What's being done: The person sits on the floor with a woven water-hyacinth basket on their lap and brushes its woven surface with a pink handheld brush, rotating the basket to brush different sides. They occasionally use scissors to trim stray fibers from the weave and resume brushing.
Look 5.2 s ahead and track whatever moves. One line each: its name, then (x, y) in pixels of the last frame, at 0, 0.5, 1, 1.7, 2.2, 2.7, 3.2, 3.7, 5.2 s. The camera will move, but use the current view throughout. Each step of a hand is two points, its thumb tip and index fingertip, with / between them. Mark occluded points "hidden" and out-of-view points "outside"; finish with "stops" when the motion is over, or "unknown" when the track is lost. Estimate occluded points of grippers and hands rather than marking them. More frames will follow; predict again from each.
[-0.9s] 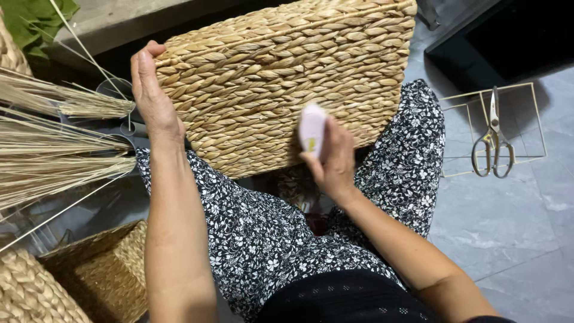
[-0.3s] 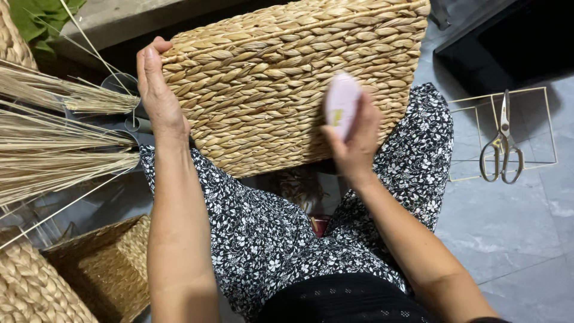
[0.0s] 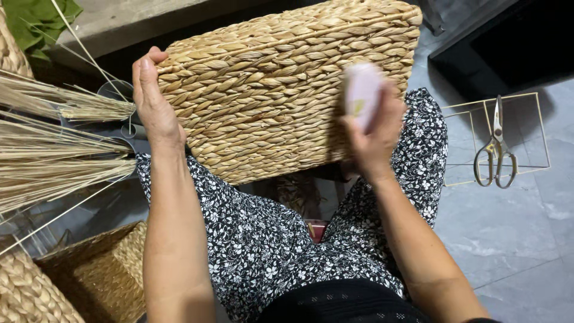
large woven water-hyacinth basket: (287, 92) (283, 91) (283, 92) (288, 91) (290, 92) (292, 89) (298, 89) stops
pink oval brush: (362, 96) (307, 95) (343, 65) (328, 69) (438, 60) (290, 113) (321, 87) (257, 82) (229, 133)
left hand: (141, 63)/(162, 59) (142, 62)/(161, 57) (144, 61)/(162, 56) (146, 61)/(166, 56) (149, 62)/(169, 57) (146, 64)/(166, 58) (148, 61)/(171, 50) (154, 61)/(169, 44) (150, 63)/(168, 53)
right hand: (346, 116)/(394, 82) (300, 117)/(339, 75) (318, 91)/(372, 50) (307, 94)/(360, 55) (399, 77)/(470, 54) (287, 141)/(315, 96) (297, 108)/(346, 74) (253, 111)/(280, 62) (239, 158)/(250, 114)

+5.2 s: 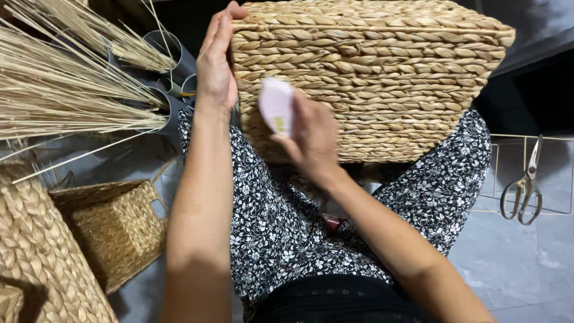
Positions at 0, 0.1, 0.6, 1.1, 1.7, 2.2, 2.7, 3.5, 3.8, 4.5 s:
large woven water-hyacinth basket: (361, 81) (363, 80) (363, 80) (368, 84) (358, 86) (342, 86) (341, 83) (348, 83) stops
pink oval brush: (278, 109) (331, 112) (271, 127) (373, 142) (348, 143) (343, 141) (422, 133) (371, 143) stops
metal scissors: (526, 182) (526, 182) (526, 182) (526, 182) (526, 182) (526, 182) (526, 182) (526, 182) (526, 182) (510, 146)
left hand: (219, 19)/(239, 13) (222, 19)/(242, 16) (221, 21)/(232, 2) (226, 28)/(239, 16) (217, 23)/(238, 25) (215, 20)/(231, 17) (222, 23)/(224, 11) (369, 152)/(372, 113) (370, 154)/(371, 118) (372, 154)/(370, 111)
right hand: (278, 137)/(307, 94) (318, 138)/(355, 102) (273, 155)/(297, 116) (349, 158)/(395, 136) (337, 163)/(373, 133) (333, 161)/(374, 134) (391, 146)/(450, 129) (442, 159)/(477, 144) (523, 196)/(554, 190) (485, 176)/(517, 157)

